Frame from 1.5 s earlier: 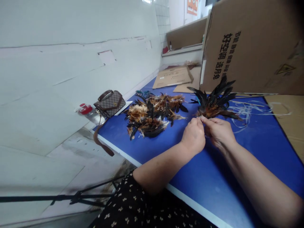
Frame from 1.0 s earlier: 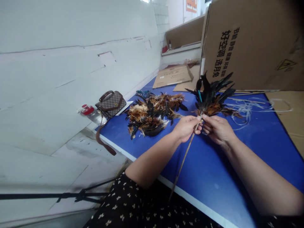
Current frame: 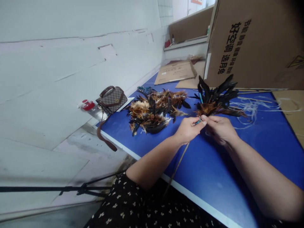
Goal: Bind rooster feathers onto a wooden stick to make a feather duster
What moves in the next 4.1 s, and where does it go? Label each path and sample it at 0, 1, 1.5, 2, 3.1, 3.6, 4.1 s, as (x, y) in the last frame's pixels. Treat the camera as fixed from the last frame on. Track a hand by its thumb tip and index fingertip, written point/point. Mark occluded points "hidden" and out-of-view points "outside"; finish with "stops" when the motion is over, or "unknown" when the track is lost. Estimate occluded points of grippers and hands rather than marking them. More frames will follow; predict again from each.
feather duster on wooden stick: (200, 119) (200, 120) (199, 119) (205, 131) (179, 96) (142, 94) (193, 115)
white binding string: (249, 108) (249, 108) (249, 108) (251, 107) (229, 117) (241, 120) (261, 125)
left hand: (208, 121)/(204, 127) (204, 121)/(204, 128) (198, 120)/(197, 126) (198, 136)/(201, 139) (179, 96)/(175, 104) (150, 92)/(145, 97) (197, 117)/(189, 121)
right hand: (201, 116)/(208, 125) (202, 116)/(210, 126) (199, 122)/(204, 130) (213, 128)/(211, 130) (233, 120)/(234, 122) unknown

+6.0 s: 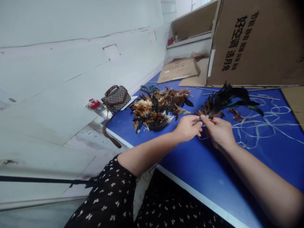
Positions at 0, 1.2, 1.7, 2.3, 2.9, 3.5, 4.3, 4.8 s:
feather duster on wooden stick: (200, 118) (203, 120) (204, 120) (204, 113) (213, 110) (216, 108) (226, 106) (224, 104)
white binding string: (258, 125) (257, 123) (256, 121) (261, 119) (267, 116) (273, 117) (281, 117) (277, 116)
left hand: (202, 123)/(205, 124) (204, 123)/(205, 124) (204, 122)/(209, 118) (204, 120)/(209, 111) (216, 117)/(214, 124) (219, 114)/(212, 120) (230, 115)/(219, 121) (231, 125)/(220, 128)
right hand: (200, 114)/(208, 127) (202, 118)/(205, 128) (206, 120)/(205, 126) (205, 114)/(204, 119) (215, 108)/(213, 115) (219, 105)/(226, 116) (225, 103)/(218, 108) (224, 103)/(214, 108)

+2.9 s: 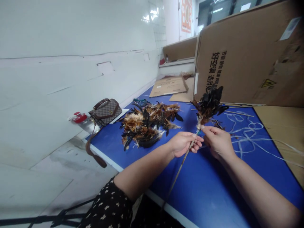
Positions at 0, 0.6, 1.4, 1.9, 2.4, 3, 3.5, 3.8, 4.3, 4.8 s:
feather duster on wooden stick: (199, 127) (201, 125) (210, 124) (207, 123) (209, 122) (209, 124) (213, 121) (212, 126) (210, 129) (210, 129)
white binding string: (245, 133) (252, 137) (265, 139) (259, 138) (260, 137) (259, 138) (259, 138) (235, 131) stops
black feather bunch: (150, 140) (150, 140) (150, 140) (150, 140) (150, 140) (150, 140) (150, 140) (150, 140) (152, 138) (162, 148)
left hand: (202, 134)/(202, 140) (205, 131)/(198, 136) (214, 133)/(205, 138) (215, 143)/(207, 144) (213, 138)/(211, 143) (211, 143)/(206, 144) (221, 137)/(205, 138) (196, 142)/(192, 147) (160, 136)/(160, 134) (161, 134)/(163, 129)
right hand: (200, 125)/(200, 131) (203, 124)/(210, 133) (208, 122)/(203, 125) (207, 123)/(200, 124) (209, 122)/(203, 126) (208, 123)/(203, 126) (211, 120)/(208, 126) (208, 125)/(208, 130) (206, 127)/(207, 132) unknown

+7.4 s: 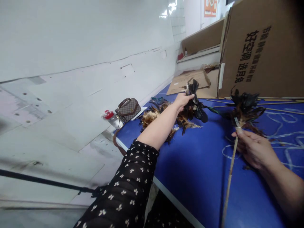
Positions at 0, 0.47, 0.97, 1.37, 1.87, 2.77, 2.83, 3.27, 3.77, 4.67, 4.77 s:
feather duster on wooden stick: (238, 130) (240, 129) (238, 129) (237, 128) (237, 129) (237, 130) (236, 130) (236, 130) (235, 131) (230, 133) (230, 133)
black feather bunch: (195, 100) (210, 105) (204, 110) stops
brown feather tuft: hidden hidden hidden (181, 113) (179, 111) (192, 134) (193, 135) (188, 130) (208, 119) (225, 119) (225, 119)
left hand: (196, 95)/(193, 96) (202, 95)/(198, 91) (187, 113)/(187, 107) (178, 117)/(179, 117) (179, 110)/(180, 110) (192, 132)/(198, 134) (190, 131)/(197, 132) (196, 140)/(187, 139) (216, 129)/(210, 131) (232, 130)/(228, 127) (231, 129)/(225, 125)
right hand: (235, 129)/(233, 135) (236, 129)/(234, 135) (235, 129)/(232, 135) (234, 129)/(232, 135) (234, 129)/(231, 134) (233, 129)/(232, 135) (233, 129)/(232, 135) (233, 130)/(231, 135) (231, 130)/(230, 135) (229, 132)/(230, 138) (229, 132)/(229, 138)

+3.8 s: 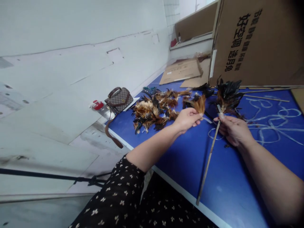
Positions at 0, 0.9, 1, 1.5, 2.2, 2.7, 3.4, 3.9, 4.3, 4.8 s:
feather duster on wooden stick: (221, 116) (217, 118) (217, 118) (216, 118) (216, 119) (216, 119) (210, 121) (210, 121) (208, 121) (206, 120)
white binding string: (268, 123) (268, 123) (268, 123) (268, 123) (268, 123) (268, 123) (268, 123) (268, 123) (268, 123) (259, 121)
brown feather tuft: (198, 106) (213, 106) (214, 106) (214, 107) (213, 109) (214, 109) hidden hidden hidden hidden
brown and black feather tuft: (173, 115) (173, 115) (173, 115) (173, 115) (177, 114) (180, 103) (192, 108) (192, 110) (188, 111) hidden
left hand: (205, 115)/(199, 117) (218, 115)/(216, 113) (218, 115)/(213, 112) (217, 114)/(214, 112) (184, 112)/(184, 108) (193, 113)/(198, 110) (216, 117)/(207, 115) (213, 118)/(210, 121) (210, 117)/(209, 123) (210, 117)/(207, 120)
right hand: (217, 115)/(216, 120) (216, 117)/(216, 123) (215, 117)/(216, 122) (214, 117)/(216, 123) (213, 117)/(215, 122) (214, 118)/(216, 122) (208, 119)/(211, 124) (207, 120)/(211, 126) (206, 121)/(211, 128) (205, 121)/(207, 128)

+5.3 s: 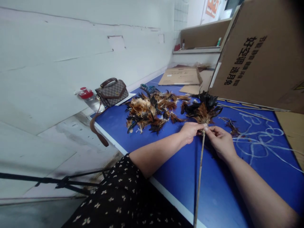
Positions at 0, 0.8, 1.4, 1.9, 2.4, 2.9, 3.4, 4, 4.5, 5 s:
feather duster on wooden stick: (204, 127) (206, 128) (204, 129) (205, 126) (208, 128) (213, 127) (211, 129) (203, 126) (199, 129) (196, 122)
white binding string: (258, 138) (256, 138) (255, 138) (255, 136) (259, 135) (259, 133) (259, 133) (226, 147) stops
reddish-brown feather tuft: (176, 118) (176, 118) (176, 118) (176, 118) (176, 118) (176, 118) (176, 118) (176, 118) (174, 116) (196, 112)
left hand: (212, 124)/(204, 128) (212, 121)/(203, 127) (207, 127)/(204, 127) (207, 127)/(206, 126) (208, 127)/(206, 126) (211, 129)/(212, 130) (211, 129)/(209, 130) (206, 127)/(202, 126) (194, 120)/(194, 122) (202, 125)/(199, 123)

